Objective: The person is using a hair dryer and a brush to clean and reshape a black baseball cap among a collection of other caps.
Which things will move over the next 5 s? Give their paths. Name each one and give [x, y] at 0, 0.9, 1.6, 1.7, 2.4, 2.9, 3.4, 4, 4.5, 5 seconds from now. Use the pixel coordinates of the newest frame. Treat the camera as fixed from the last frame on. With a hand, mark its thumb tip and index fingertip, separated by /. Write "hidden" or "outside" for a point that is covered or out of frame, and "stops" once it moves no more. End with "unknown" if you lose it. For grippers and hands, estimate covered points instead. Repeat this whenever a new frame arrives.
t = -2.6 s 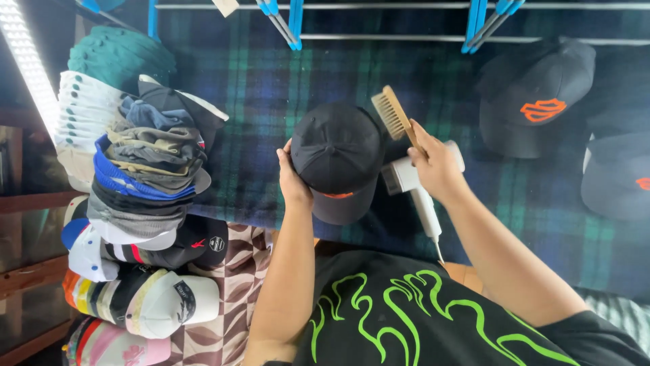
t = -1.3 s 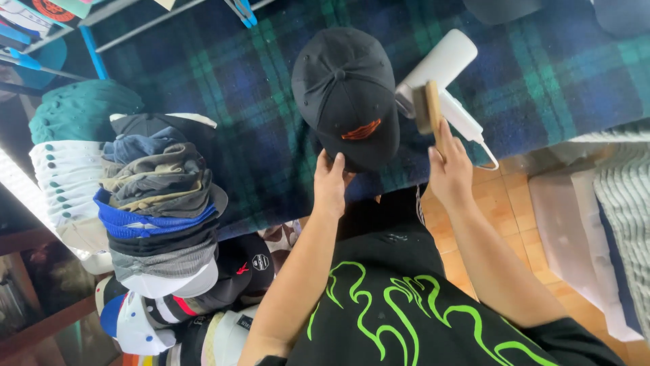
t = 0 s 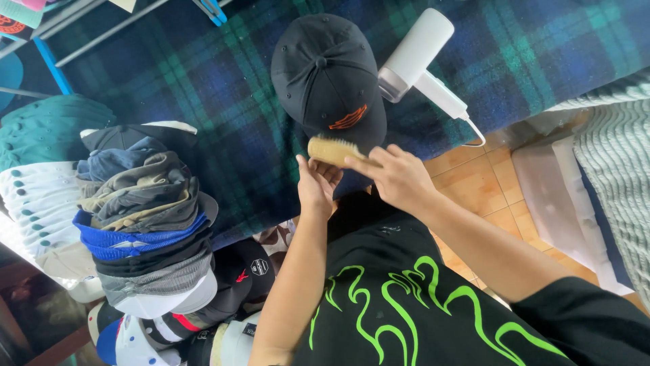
wooden brush: [340, 155] [374, 147] [393, 103] [391, 133] [397, 165] [339, 145] [347, 127] [322, 149] [320, 157] [326, 148]
left hand: [298, 156]/[322, 149] [291, 165]/[323, 156] [294, 164]/[326, 155] [293, 166]/[327, 156] [294, 174]/[327, 160] [295, 163]/[327, 152] [293, 167]/[327, 154] [295, 168]/[324, 157] [294, 170]/[324, 159] [293, 172]/[321, 166]
right hand: [374, 171]/[351, 162] [399, 165]/[385, 167] [391, 145]/[398, 117] [392, 172]/[398, 145] [403, 195]/[406, 170] [357, 167]/[344, 164] [370, 150]/[372, 120] [358, 159]/[340, 155] [349, 169]/[336, 160] [361, 170]/[352, 166]

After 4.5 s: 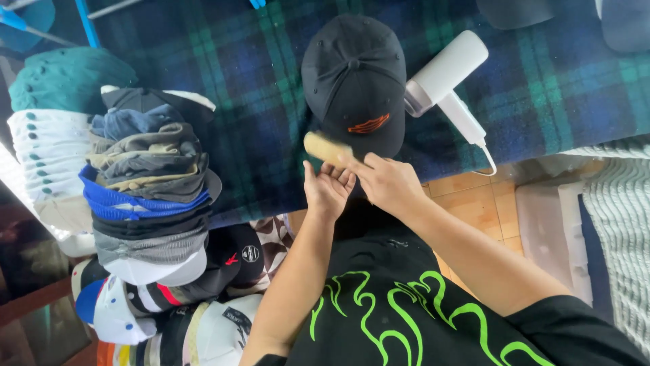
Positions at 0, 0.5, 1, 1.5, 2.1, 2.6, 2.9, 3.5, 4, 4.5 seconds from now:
wooden brush: [333, 153] [340, 144] [417, 139] [417, 83] [434, 71] [336, 99] [313, 117] [355, 54] [388, 4] [504, 86]
left hand: [304, 161]/[335, 156] [302, 163]/[331, 162] [304, 158]/[337, 152] [306, 159]/[338, 154] [308, 155]/[338, 152] [308, 160]/[338, 155] [307, 159]/[336, 156] [307, 163]/[336, 154] [306, 160]/[336, 152] [308, 124]/[321, 126]
right hand: [360, 170]/[349, 159] [371, 173]/[363, 167] [417, 175]/[425, 152] [413, 116]/[424, 95] [425, 128]/[429, 104] [377, 115]/[379, 115] [350, 130]/[329, 119] [324, 121]/[324, 137] outside/[422, 7] [509, 125]/[513, 102]

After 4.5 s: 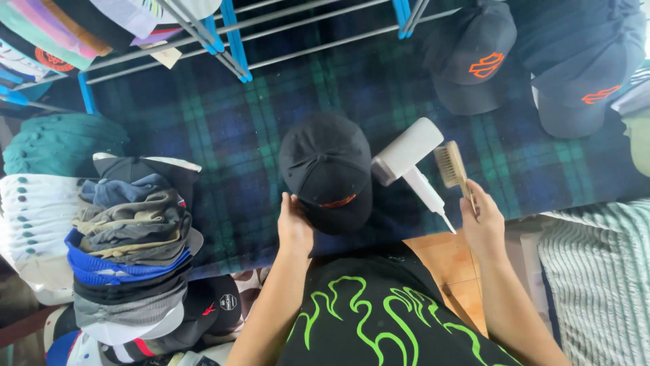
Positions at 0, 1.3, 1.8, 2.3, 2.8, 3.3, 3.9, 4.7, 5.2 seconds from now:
wooden brush: [455, 170] [476, 157] stops
white handheld dryer / steamer: [408, 158] [433, 135] [442, 138] [422, 155] [417, 162] [420, 148] [418, 140] [390, 71] [374, 92]
left hand: [285, 191]/[298, 194] [322, 142]/[314, 126] [321, 139]/[316, 124] [320, 138]/[315, 122] [320, 140]/[314, 124] [320, 140]/[315, 124] [322, 139]/[316, 123] [316, 143]/[309, 126] [335, 170]/[288, 143]
right hand: [461, 201]/[464, 182] [438, 180]/[437, 163] [429, 174]/[432, 172] [421, 186]/[423, 191] [418, 188]/[423, 192] [414, 177]/[423, 189] [419, 166]/[416, 169] [408, 94]/[406, 98] [398, 132]/[394, 112]

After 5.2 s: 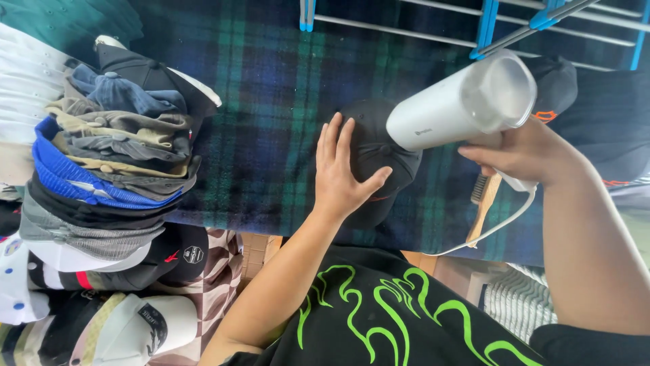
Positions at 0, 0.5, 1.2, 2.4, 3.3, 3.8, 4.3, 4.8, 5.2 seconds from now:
white handheld dryer / steamer: [465, 108] [359, 101] [460, 113] [296, 117] [256, 123] [365, 41] [465, 96] [458, 176] [440, 212]
left hand: [386, 169]/[351, 122] [365, 183]/[316, 140] [363, 184]/[316, 141] [346, 200]/[317, 163] [335, 200]/[328, 185] stops
right hand: [465, 156]/[464, 134] [376, 146]/[395, 136] [459, 160]/[463, 157] [330, 156]/[334, 112] [269, 126]/[294, 111] [389, 41]/[404, 43] [484, 121]/[478, 122] [453, 204]/[448, 197] [424, 237]/[422, 229]

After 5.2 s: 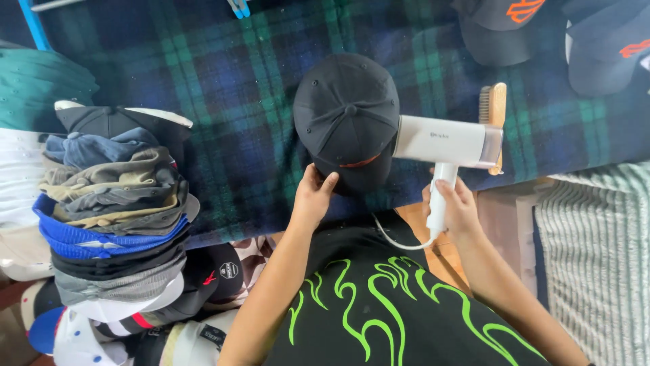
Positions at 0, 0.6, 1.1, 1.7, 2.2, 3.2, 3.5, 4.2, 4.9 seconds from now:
white handheld dryer / steamer: [447, 147] [418, 187] [365, 207] [315, 198] [307, 191] [324, 209] [335, 216] [294, 205] [328, 217]
left hand: [335, 173]/[327, 163] [335, 173]/[326, 164] [320, 176]/[316, 170] [306, 243]/[294, 190] [332, 208]/[318, 201] [342, 216]/[346, 214] [356, 225]/[340, 209] [317, 202]/[315, 204] [354, 219]/[332, 216]
right hand: [438, 180]/[434, 172] [384, 214]/[387, 206] [334, 227]/[342, 212] [315, 233]/[320, 209] [318, 228]/[313, 210] [327, 125]/[304, 113] stops

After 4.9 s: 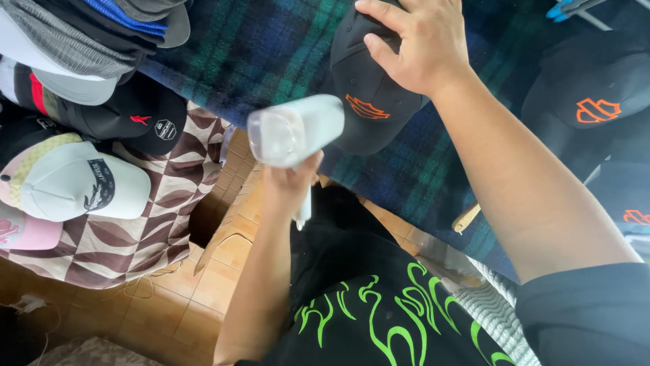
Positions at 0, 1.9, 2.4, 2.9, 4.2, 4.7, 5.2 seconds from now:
white handheld dryer / steamer: [296, 134] [349, 175] [278, 105] [314, 177] [464, 147] [455, 140] [449, 146]
left hand: [317, 154]/[299, 140] [353, 201]/[322, 156] [303, 125]/[297, 127] [332, 198]/[305, 176] [413, 201]/[437, 163] [310, 121]/[303, 87] [326, 83]/[330, 80]

